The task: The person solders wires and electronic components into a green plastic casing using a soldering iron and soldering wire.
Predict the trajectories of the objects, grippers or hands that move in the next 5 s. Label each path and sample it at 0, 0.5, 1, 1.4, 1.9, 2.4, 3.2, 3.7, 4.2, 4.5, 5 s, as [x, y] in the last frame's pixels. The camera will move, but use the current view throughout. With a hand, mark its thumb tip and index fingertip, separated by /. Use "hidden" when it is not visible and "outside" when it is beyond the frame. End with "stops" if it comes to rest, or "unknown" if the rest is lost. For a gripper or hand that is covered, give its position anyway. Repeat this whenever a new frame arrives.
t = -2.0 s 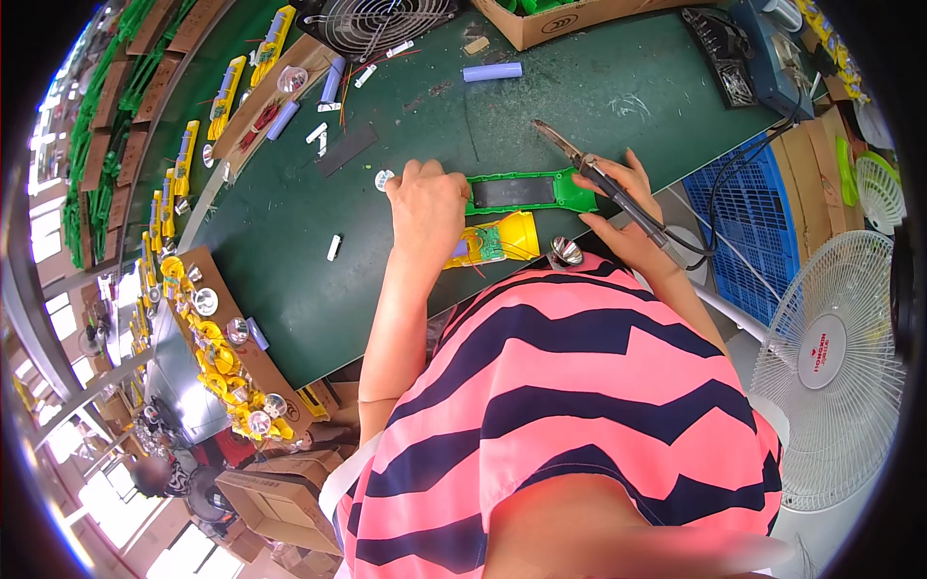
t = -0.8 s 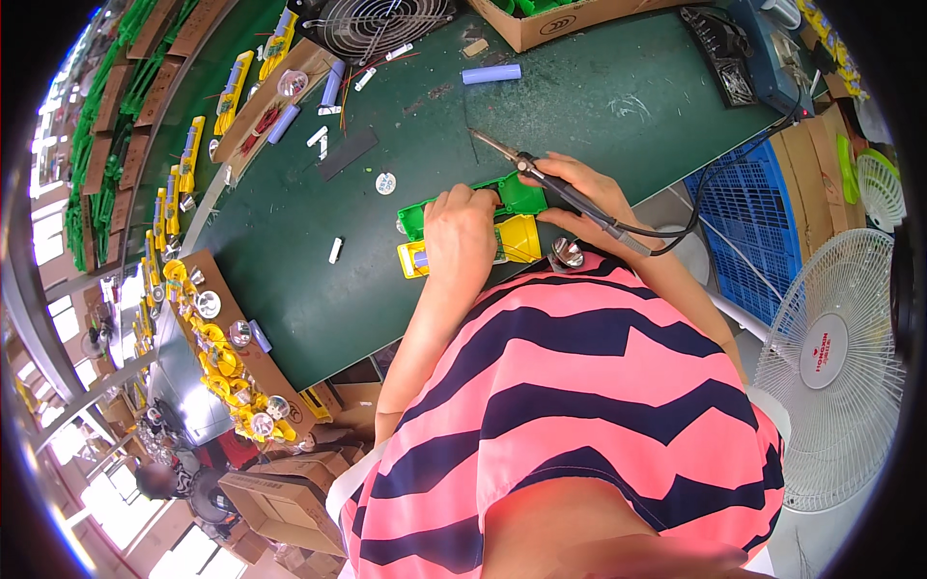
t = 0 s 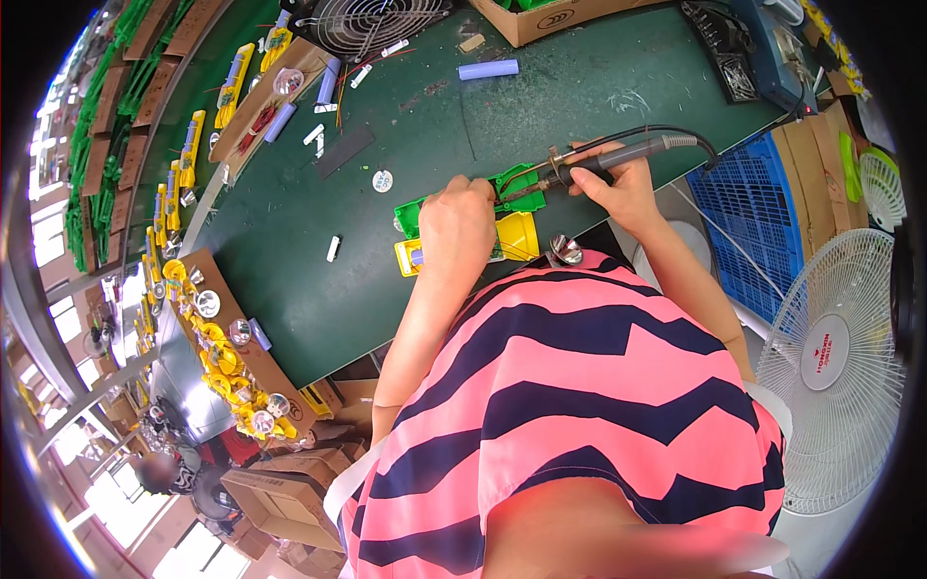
soldering iron with solder feeder: [601, 162] [612, 184] [546, 221] [538, 223] [545, 170] [615, 228] [607, 213] [622, 206] [622, 213] stops
green plastic casing with solar panel: [475, 200] [475, 200] [473, 197] [473, 196] [460, 175] [467, 168] stops
yellow casing with battery and circuit board: [475, 243] [475, 243] [475, 243] [473, 243] [477, 212] stops
left hand: [487, 198]/[486, 198] [487, 199]/[485, 198] [485, 197]/[484, 198] [487, 199]/[485, 194] [492, 232]/[490, 225] [484, 226]/[481, 221] [489, 222]/[482, 225] [486, 223]/[481, 222] [415, 258]/[416, 242] [464, 256]/[486, 244] [492, 229]/[493, 220]
right hand: [573, 176]/[571, 165] [593, 190]/[590, 174] [531, 269]/[528, 190] [528, 262]/[521, 192] [540, 213]/[524, 137] [590, 233]/[593, 213] [582, 216]/[586, 197] [604, 209]/[606, 190] [602, 216]/[606, 197] [590, 218]/[595, 196] [597, 221]/[600, 200]

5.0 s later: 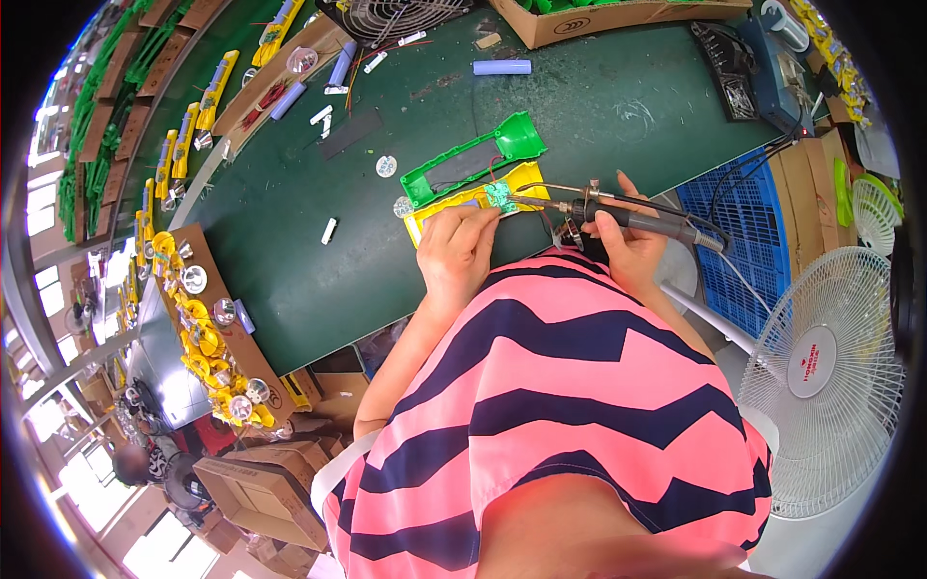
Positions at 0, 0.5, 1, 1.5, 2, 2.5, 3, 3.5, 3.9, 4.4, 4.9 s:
soldering iron with solder feeder: [616, 217] [614, 218] [609, 215] [628, 203] [667, 189] [700, 167] [710, 165] [713, 149] [660, 6] outside [630, 141]
green plastic casing with solar panel: [471, 162] [471, 162] [471, 162] [471, 162] [465, 155] [486, 202] outside outside stops
yellow casing with battery and circuit board: [477, 203] [477, 203] [477, 203] [477, 203] [477, 203] [478, 176] outside outside stops
yellow casing with battery and circuit board: [217, 90] [217, 90] [217, 90] [217, 90] [217, 90] [217, 90] [217, 90] outside hidden [441, 237] [454, 236]
green plastic casing with solar panel: hidden hidden hidden hidden hidden outside outside outside outside outside [540, 104]
left hand: [493, 223]/[495, 213] [487, 226]/[498, 213] [485, 224]/[495, 213] [488, 222]/[497, 214] [398, 177]/[400, 157] [443, 227]/[422, 220] [282, 11]/[252, 21] outside outside [411, 218]/[397, 223] [509, 222]/[515, 210]
right hand: [597, 222]/[600, 201] [592, 220]/[598, 204] [584, 214]/[589, 201] [612, 200]/[615, 183] [659, 188]/[668, 168] [688, 159]/[690, 150] [696, 151]/[699, 144] [698, 139]/[703, 129] [618, 22]/outside outside [602, 160]/[612, 116]

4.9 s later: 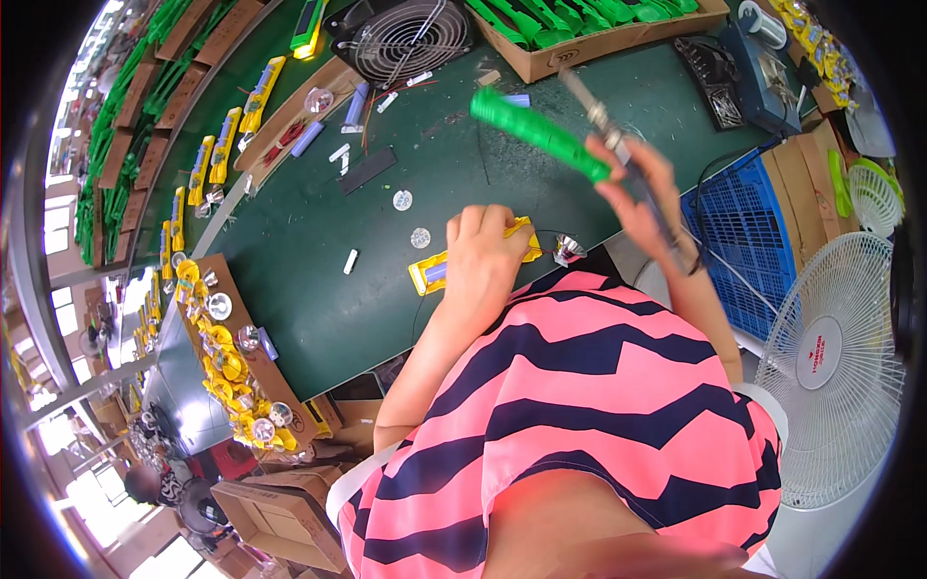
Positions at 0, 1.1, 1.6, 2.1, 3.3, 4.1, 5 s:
soldering iron with solder feeder: [626, 162] [592, 221] [574, 200] [568, 203] [599, 212] [593, 204] [599, 187]
green plastic casing with solar panel: [543, 135] [509, 219] [511, 219] [511, 220] [519, 220] [514, 219] [488, 226]
left hand: [521, 246]/[526, 234] [458, 221]/[456, 218] [460, 227]/[464, 226] [461, 225]/[466, 225] [456, 226]/[462, 226] [510, 254]/[524, 241] [493, 228]/[497, 224]
right hand: [602, 183]/[607, 141] [566, 232]/[571, 210] [553, 207]/[550, 200] [546, 209]/[545, 202] [582, 242]/[587, 198] [577, 233]/[580, 187] [577, 198]/[576, 189]

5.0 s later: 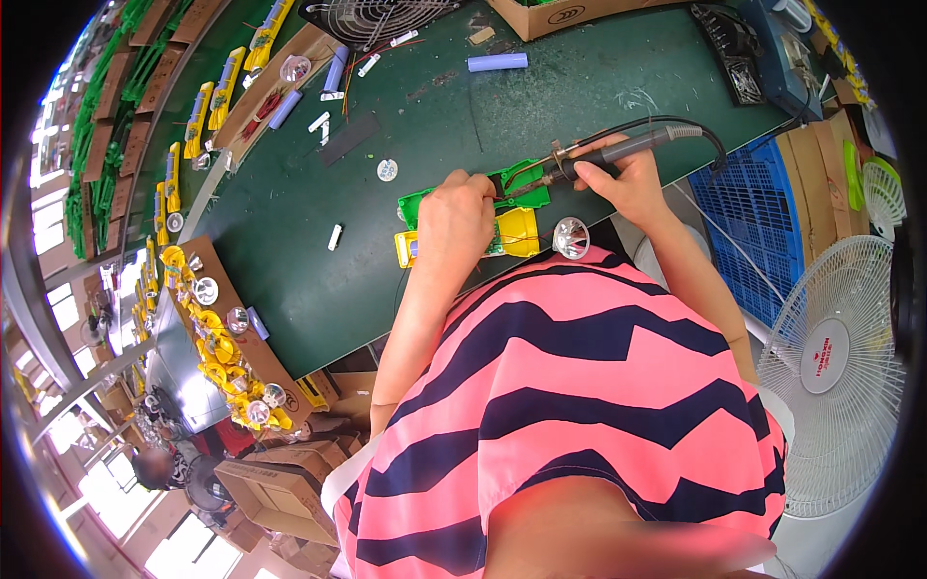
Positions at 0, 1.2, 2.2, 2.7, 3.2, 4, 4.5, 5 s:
soldering iron with solder feeder: [601, 156] [541, 213] [594, 188] [614, 217] [607, 216] [627, 214] [620, 220] [619, 221]
yellow casing with battery and circuit board: [471, 240] [471, 240] [482, 210] stops
green plastic casing with solar panel: [478, 197] [474, 194] [475, 162] stops
left hand: [484, 199]/[489, 194] [486, 198]/[487, 191] [500, 217]/[502, 212] [491, 220]/[487, 220] [491, 220]/[487, 220] [493, 217]/[486, 216] [443, 237]/[446, 222] [485, 239]/[499, 218]
right hand: [577, 168]/[576, 157] [525, 259]/[522, 191] [560, 210]/[561, 180] [589, 218]/[594, 202] [583, 220]/[585, 203] [601, 215]/[601, 197] [596, 221]/[597, 202] [598, 222]/[598, 206]

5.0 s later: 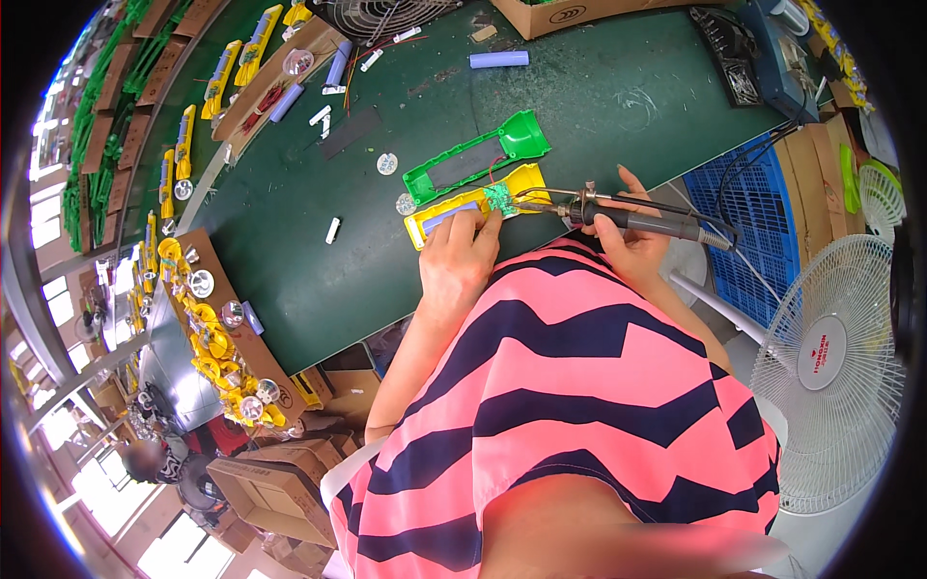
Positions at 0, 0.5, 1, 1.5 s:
soldering iron with solder feeder: [617, 217] [610, 216] [630, 197] [635, 193]
left hand: [484, 235]/[497, 214] [485, 234]/[498, 215] [487, 233]/[499, 216] [493, 161]/[492, 148]
right hand: [596, 219]/[596, 202] [586, 220]/[586, 209] [611, 201]/[613, 183] [620, 197]/[622, 178]

